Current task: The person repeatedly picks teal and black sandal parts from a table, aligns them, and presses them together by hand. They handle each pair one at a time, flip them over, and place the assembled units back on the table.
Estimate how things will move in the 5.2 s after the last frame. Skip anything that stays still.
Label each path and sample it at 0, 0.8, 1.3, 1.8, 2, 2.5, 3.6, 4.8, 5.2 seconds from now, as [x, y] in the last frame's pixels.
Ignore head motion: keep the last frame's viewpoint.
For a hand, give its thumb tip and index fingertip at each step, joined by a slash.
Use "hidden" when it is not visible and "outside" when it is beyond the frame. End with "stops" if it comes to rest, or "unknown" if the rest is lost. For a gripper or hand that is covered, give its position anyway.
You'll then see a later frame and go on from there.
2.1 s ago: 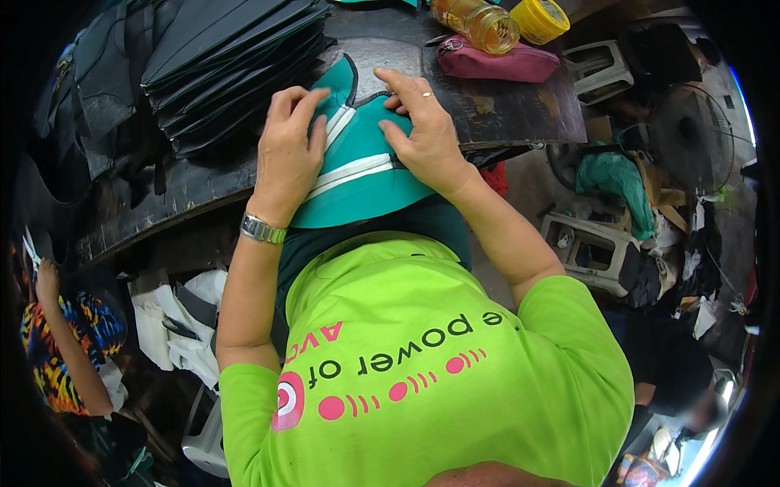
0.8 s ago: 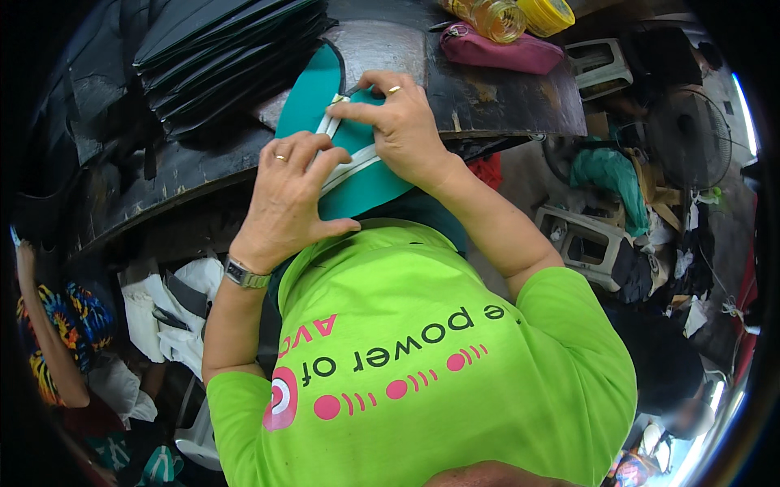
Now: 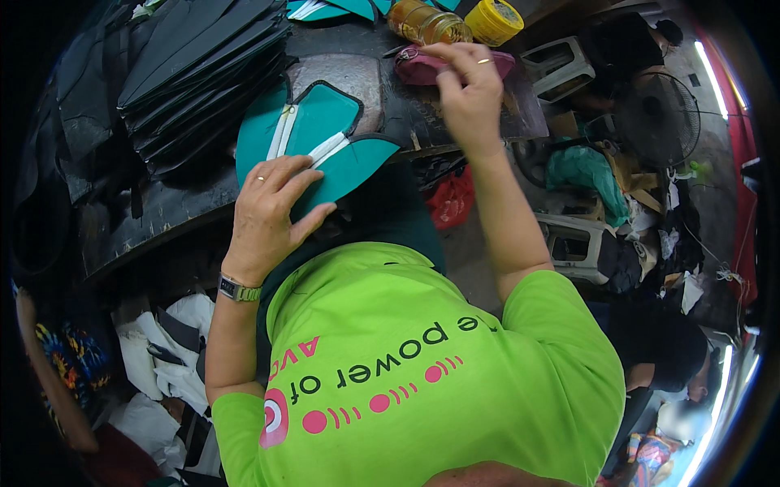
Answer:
teal and black sandal upper: [311, 136] [320, 153] [324, 154] [314, 155] [312, 156] [311, 156] [365, 93] hidden hidden
teal and black sandal upper: [183, 46] [183, 46] [183, 46] [183, 46] [183, 46] [183, 46] [183, 46] [303, 124] [324, 152]
left hand: [316, 202]/[315, 174] [339, 142]/[351, 127] [341, 135]/[334, 125] [306, 150]/[312, 130] [303, 148]/[309, 128] [297, 147]/[306, 126] [251, 173]/[250, 158] [205, 81]/[203, 62] [271, 128]/[275, 114]
right hand: [445, 70]/[426, 47] [385, 140]/[371, 118] [371, 148]/[361, 116] [361, 163]/[337, 147] [367, 164]/[347, 139] [360, 173]/[329, 150] [457, 63]/[461, 2] [450, 76]/[444, 48] [436, 96]/[424, 68]

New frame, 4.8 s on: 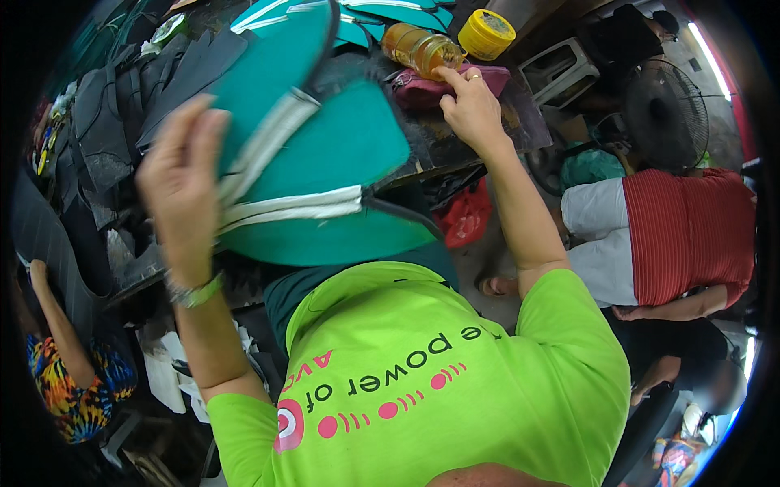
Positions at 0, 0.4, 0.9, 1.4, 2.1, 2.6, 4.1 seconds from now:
teal and black sandal upper: [305, 158] [331, 180] [332, 186] [334, 187] [328, 188] [322, 176] [325, 171]
left hand: [212, 126]/[209, 107] [281, 160]/[283, 147] [330, 147]/[318, 135] [321, 150]/[311, 146] [291, 157]/[292, 127] [338, 242]/[345, 216] [354, 163]/[343, 158]
right hand: [447, 96]/[438, 69] [432, 119]/[418, 93] [352, 157]/[347, 108] [346, 161]/[333, 129] [334, 190]/[322, 162] [355, 167]/[339, 152] [373, 185]/[365, 148]

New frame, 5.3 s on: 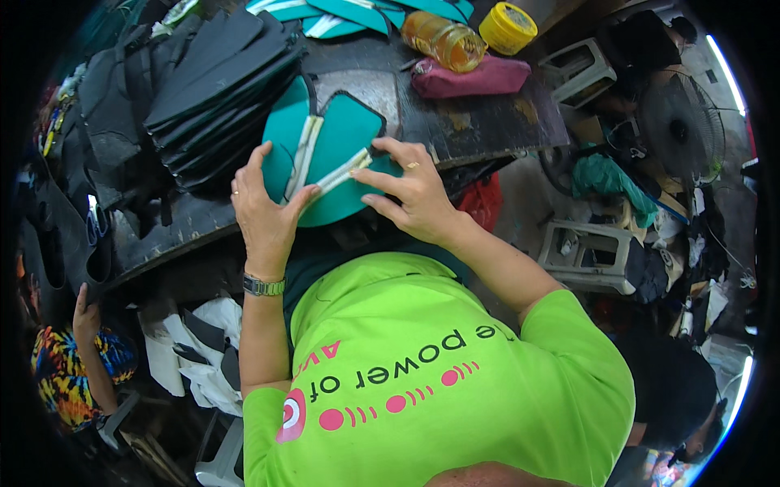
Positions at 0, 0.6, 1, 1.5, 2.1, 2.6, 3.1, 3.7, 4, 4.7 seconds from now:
teal and black sandal upper: [329, 152] [350, 151] [428, 5] hidden hidden outside stops
left hand: [310, 187]/[266, 147] [275, 184]/[251, 146] [311, 217]/[314, 202] [308, 232]/[308, 228] [367, 184]/[375, 175] [397, 169]/[401, 152] [397, 179]/[398, 172] [435, 186]/[439, 174] [453, 178]/[457, 165] [407, 148]/[410, 135]
right hand: [372, 197]/[362, 167] [451, 157]/[470, 74] outside [473, 202]/[463, 199] [468, 215]/[478, 203] [569, 144]/[574, 144] [541, 110]/[557, 100] [538, 107]/[553, 100] [529, 102]/[545, 92] [534, 194]/[544, 190]

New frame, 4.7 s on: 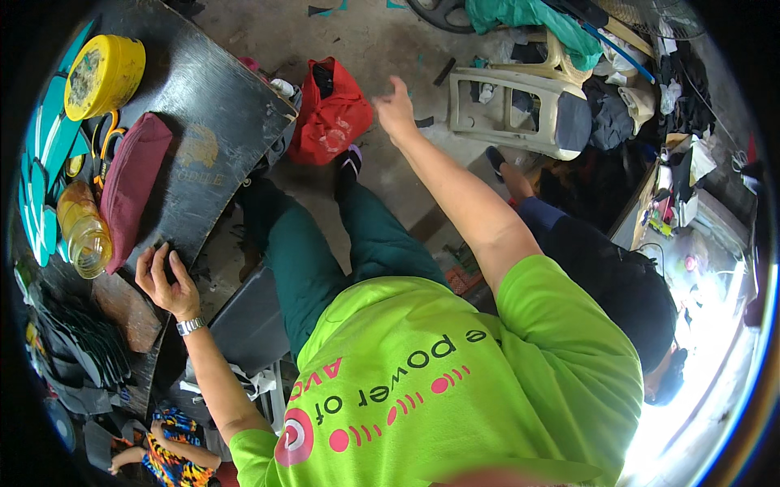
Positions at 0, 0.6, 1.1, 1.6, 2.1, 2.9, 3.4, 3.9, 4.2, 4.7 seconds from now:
teal and black sandal upper: [71, 335] [71, 335] [71, 335] [71, 335] [71, 335] [71, 335] [71, 335] [71, 335] [66, 331] [137, 358]
left hand: [168, 252]/[160, 245] [163, 251]/[154, 246] [159, 266]/[145, 252] [158, 265]/[144, 252] [190, 255]/[189, 241] [185, 348]/[174, 350] [95, 354]/[77, 347] [89, 356]/[78, 345] [77, 358]/[69, 351] [101, 382]/[93, 382]
right hand: [372, 100]/[393, 79] [372, 162]/[379, 136] [364, 153]/[369, 131] [366, 157]/[375, 138] [383, 133]/[412, 113] [112, 341]/[81, 340] [110, 363]/[80, 369] [167, 188]/[130, 177] [139, 189]/[108, 183] [136, 200]/[114, 194]

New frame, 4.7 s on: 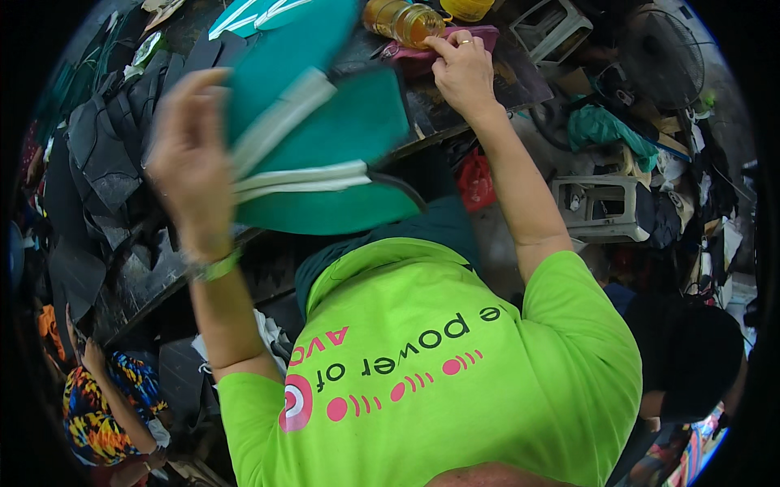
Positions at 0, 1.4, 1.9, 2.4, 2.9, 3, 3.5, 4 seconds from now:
teal and black sandal upper: [305, 140] [350, 155] [348, 151] [278, 157] [301, 160] [306, 161] [317, 147] [318, 146]
left hand: [211, 104]/[211, 84] [357, 225]/[365, 174] [347, 215]/[358, 172] [237, 196]/[248, 169] [256, 197]/[272, 172] [264, 197]/[273, 173] [312, 201]/[342, 159] [351, 202]/[339, 157]
right hand: [437, 60]/[426, 42] [370, 137]/[354, 115] [377, 136]/[360, 112] [401, 86]/[412, 34] [394, 101]/[402, 51] [400, 98]/[405, 55] [447, 62]/[435, 41] [436, 61]/[425, 40]

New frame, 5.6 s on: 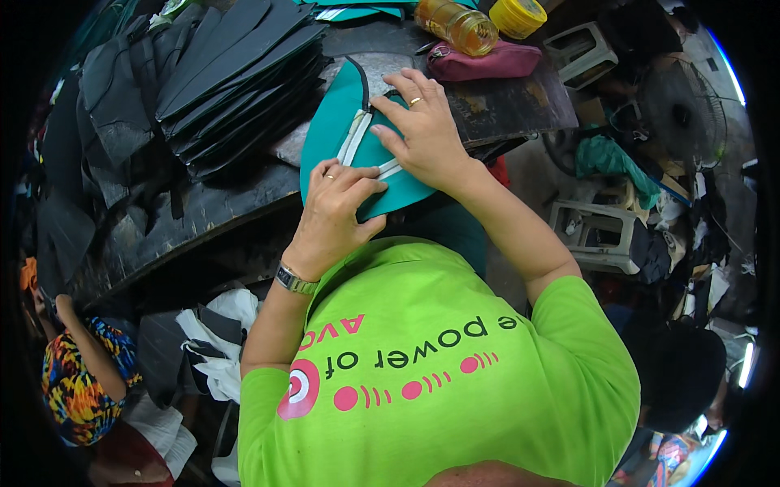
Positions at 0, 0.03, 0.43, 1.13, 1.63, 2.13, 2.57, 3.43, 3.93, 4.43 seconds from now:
teal and black sandal upper: [366, 146] [365, 147] [364, 148] [396, 110] outside outside outside outside hidden hidden
teal and black sandal upper: [225, 55] [225, 55] [225, 55] [225, 55] [225, 55] [225, 55] [241, 35] [382, 122] [375, 141] [374, 143]
left hand: [375, 216]/[380, 189] [375, 215]/[379, 188] [377, 210]/[379, 186] [349, 169]/[372, 137] outside [236, 77]/[216, 54] [240, 82]/[223, 54] [307, 88]/[298, 86] [367, 113]/[371, 80] [364, 103]/[360, 95]
right hand: [378, 131]/[376, 103] [376, 133]/[374, 104] [382, 140]/[365, 122] [496, 70]/[493, 34] [504, 88]/[499, 65] [476, 73]/[468, 48] [485, 83]/[474, 59] [456, 107]/[512, 46] [392, 129]/[400, 77] [387, 126]/[385, 87]

